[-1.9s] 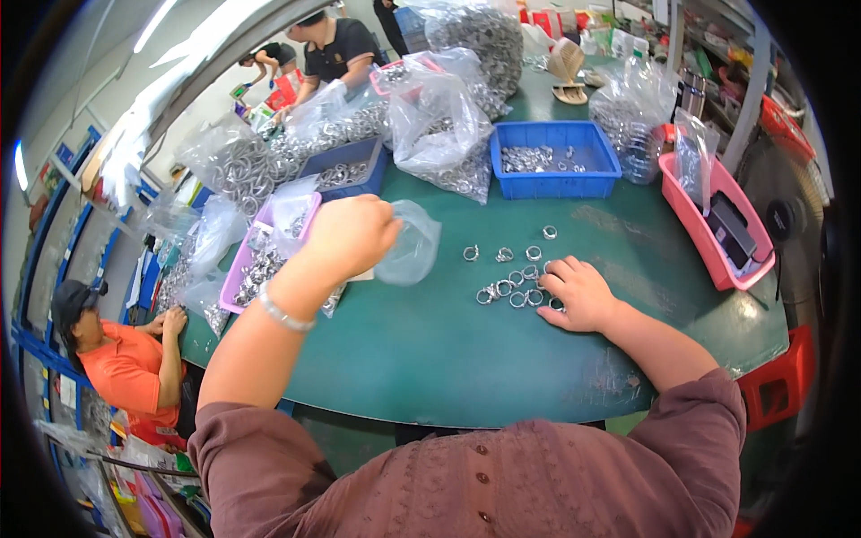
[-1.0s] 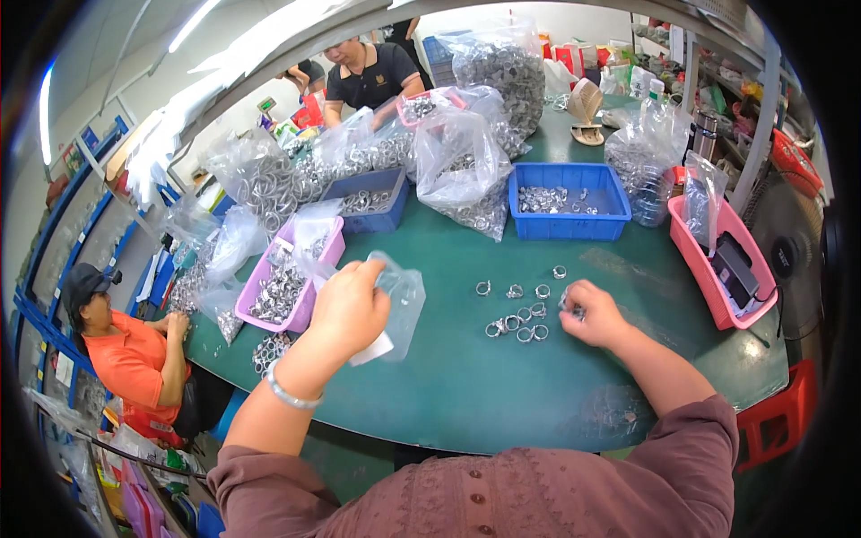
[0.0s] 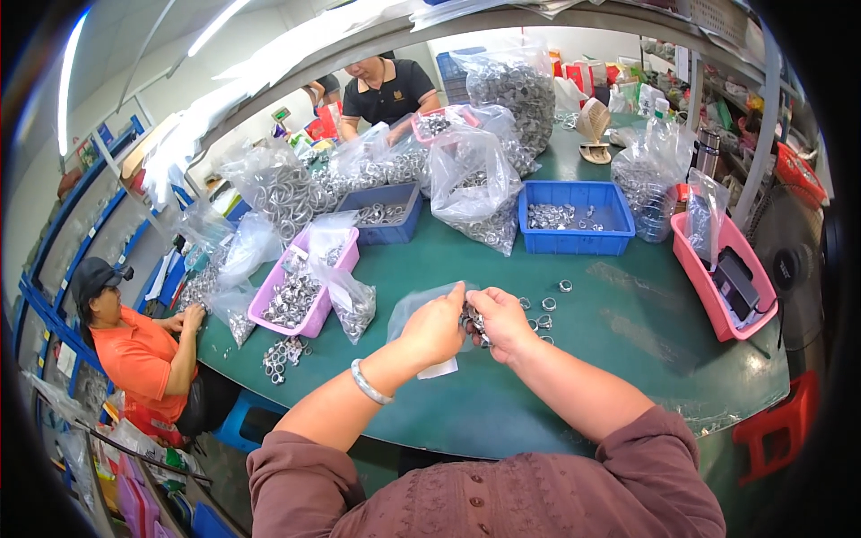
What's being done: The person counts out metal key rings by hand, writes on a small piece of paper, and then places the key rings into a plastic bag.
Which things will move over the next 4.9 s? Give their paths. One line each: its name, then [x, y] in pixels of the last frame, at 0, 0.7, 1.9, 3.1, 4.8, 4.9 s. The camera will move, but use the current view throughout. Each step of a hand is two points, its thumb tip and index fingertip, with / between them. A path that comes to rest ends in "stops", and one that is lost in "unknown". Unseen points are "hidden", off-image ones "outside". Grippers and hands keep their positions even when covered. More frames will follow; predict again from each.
small clear plastic bag: [414, 311] [414, 316] [455, 299] [458, 309] [456, 316] [456, 316]
white paper slip: [439, 367] [464, 360] [440, 334] [448, 350] hidden hidden
handful of metal key rings: [474, 323] [477, 330] [441, 304] hidden [436, 312] [436, 312]
handful of metal key rings: [540, 316] [540, 316] [540, 316] hidden [510, 332] [511, 332]
left hand: [454, 330]/[457, 287] [463, 321]/[463, 278] [426, 288]/[418, 257] [441, 302]/[438, 272] [463, 342]/[477, 317] [466, 347]/[476, 327]
right hand: [469, 290]/[471, 302] [466, 291]/[453, 303] [530, 309]/[538, 274] [485, 333]/[476, 306] [509, 343]/[512, 327] [510, 342]/[513, 326]

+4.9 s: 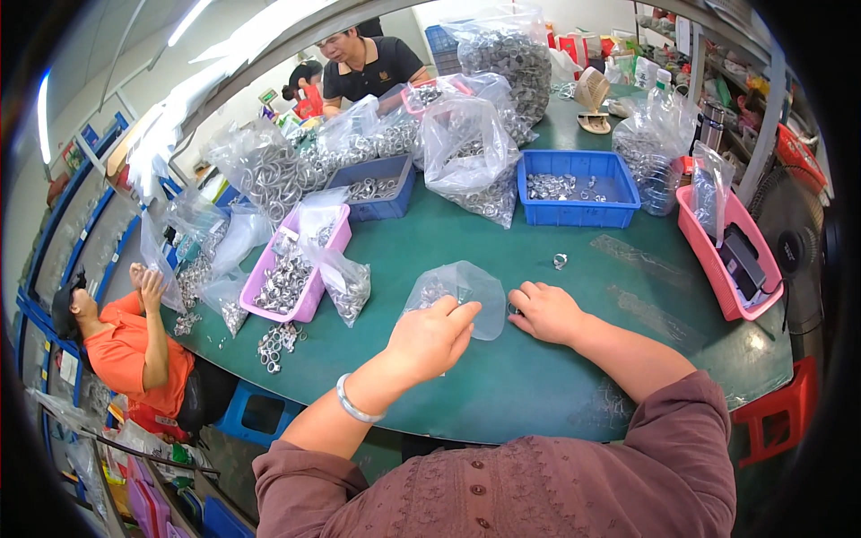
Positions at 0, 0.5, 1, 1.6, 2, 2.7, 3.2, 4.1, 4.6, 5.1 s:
small clear plastic bag: [457, 295] [457, 296] [437, 291] [432, 290] [439, 286] [458, 289] [447, 288] [456, 287] [421, 267] [385, 265]
white paper slip: hidden hidden hidden hidden hidden hidden hidden [433, 357] [385, 310] [347, 289]
handful of metal key rings: [518, 312] [539, 279] [476, 301] [462, 278] [454, 293] [455, 294] [454, 293] [459, 292] [431, 286] [406, 277]
single metal key ring: [560, 261] [560, 261] [560, 261] [560, 261] [560, 261] [558, 324] [494, 314] hidden hidden hidden
left hand: [468, 327]/[479, 305] [468, 336]/[473, 319] [463, 335]/[466, 324] [462, 332]/[464, 328] [454, 318]/[456, 315] [451, 319]/[453, 316] [457, 320]/[459, 315] [446, 308]/[447, 304] [391, 253]/[390, 251] [342, 233]/[345, 234]
right hand: [514, 319]/[517, 302] [521, 281]/[532, 273] [447, 300]/[459, 302] [441, 274]/[450, 277] [450, 280]/[442, 278] [555, 339]/[543, 310] [500, 323]/[487, 306] [525, 331]/[505, 312] [579, 346]/[568, 333] [580, 359]/[571, 349]

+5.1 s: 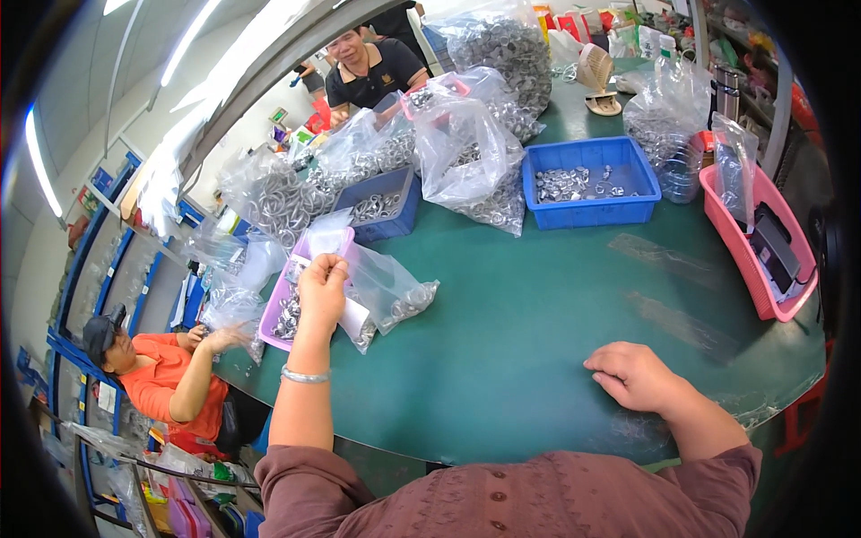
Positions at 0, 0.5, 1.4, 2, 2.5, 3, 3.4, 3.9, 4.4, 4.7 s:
small clear plastic bag: [390, 289] [402, 293] [431, 299] [440, 304] [440, 307] [440, 308] [441, 310] [442, 311] stops
white paper slip: [354, 317] [374, 329] [401, 357] [407, 374] [408, 381] [409, 382] [409, 384] [408, 386] [404, 386] [365, 369]
handful of metal key rings: [410, 301] [417, 303] [437, 302] [436, 308] [436, 311] stops
left hand: [342, 262]/[345, 263] [367, 272]/[371, 272] [403, 302]/[405, 302] [418, 323]/[419, 319] [422, 329]/[421, 326] [425, 331]/[427, 322] unknown

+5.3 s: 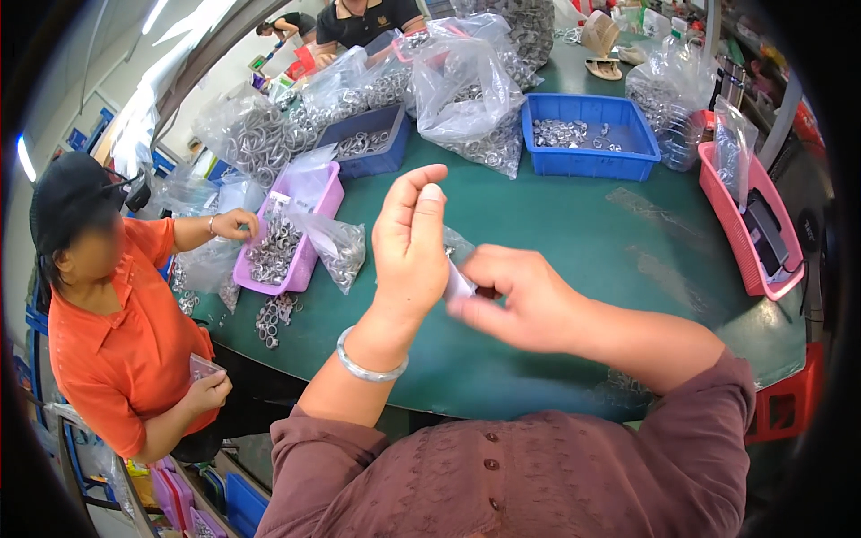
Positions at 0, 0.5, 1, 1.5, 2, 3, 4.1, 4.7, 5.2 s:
small clear plastic bag: [456, 247] [456, 247] [422, 250] [414, 249] [429, 247] [408, 217] [378, 224] [364, 223] [364, 223]
white paper slip: [459, 282] [501, 236] [455, 244] [421, 251] [425, 253] hidden hidden hidden hidden
handful of metal key rings: [437, 249] [437, 249] [434, 248] hidden hidden [410, 246] [390, 230] [377, 231] [377, 231]
left hand: [431, 189]/[443, 169] [425, 273]/[436, 242] [429, 293]/[429, 288] [431, 291]/[431, 288] [437, 293]/[429, 278] [389, 210]/[372, 218] [338, 208]/[325, 204] [461, 268]/[455, 247] [529, 319]/[542, 291]
right hand: [454, 309]/[459, 295] [522, 245]/[520, 255] [463, 271]/[463, 270] [433, 252]/[435, 255] [475, 265]/[474, 258] [482, 252]/[459, 211] [587, 325]/[574, 299] [572, 342]/[562, 318] [549, 331]/[539, 306]

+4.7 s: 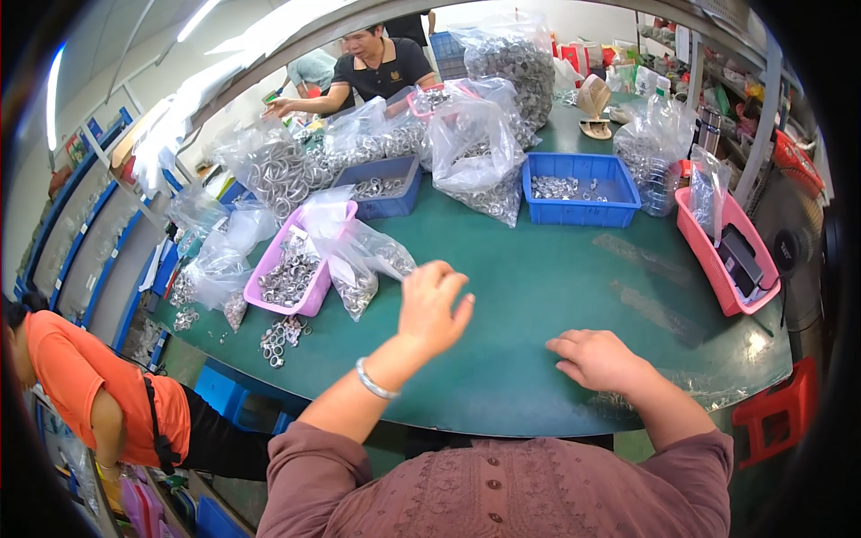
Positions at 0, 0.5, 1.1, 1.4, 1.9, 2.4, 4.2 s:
left hand: [467, 299]/[463, 280] [524, 347]/[536, 321] [526, 357]/[526, 347] stops
right hand: [563, 366]/[554, 346] [542, 358]/[533, 336] [538, 368]/[524, 352] stops

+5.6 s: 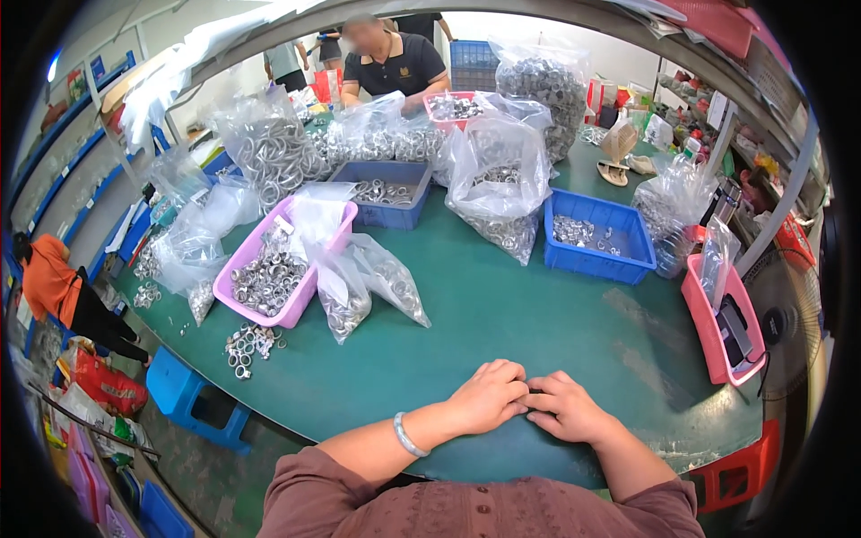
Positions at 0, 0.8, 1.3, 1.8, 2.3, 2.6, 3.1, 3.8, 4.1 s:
small clear plastic bag: [390, 278] [390, 278] [390, 278] [390, 278] [382, 264] [405, 264] [386, 271] [377, 276] [380, 286]
clear bag of metal parts: [344, 299] [344, 299] [344, 299] [344, 299] [341, 282] [344, 278] [351, 283] [362, 293] [370, 309]
left hand: [521, 409]/[521, 398] [522, 409]/[520, 400] [520, 407]/[525, 392] [362, 323]/[354, 299] [384, 320]/[377, 305] [390, 320]/[387, 304] [392, 290]/[321, 258] [363, 281]/[333, 263] [359, 283]/[340, 265]
right hand: [532, 419]/[521, 405] [533, 420]/[521, 405] [533, 419]/[521, 403] [512, 381]/[498, 344] [387, 293]/[403, 257] [417, 266]/[420, 264] [399, 270]/[391, 277] [382, 334]/[364, 296] [412, 354]/[393, 313]

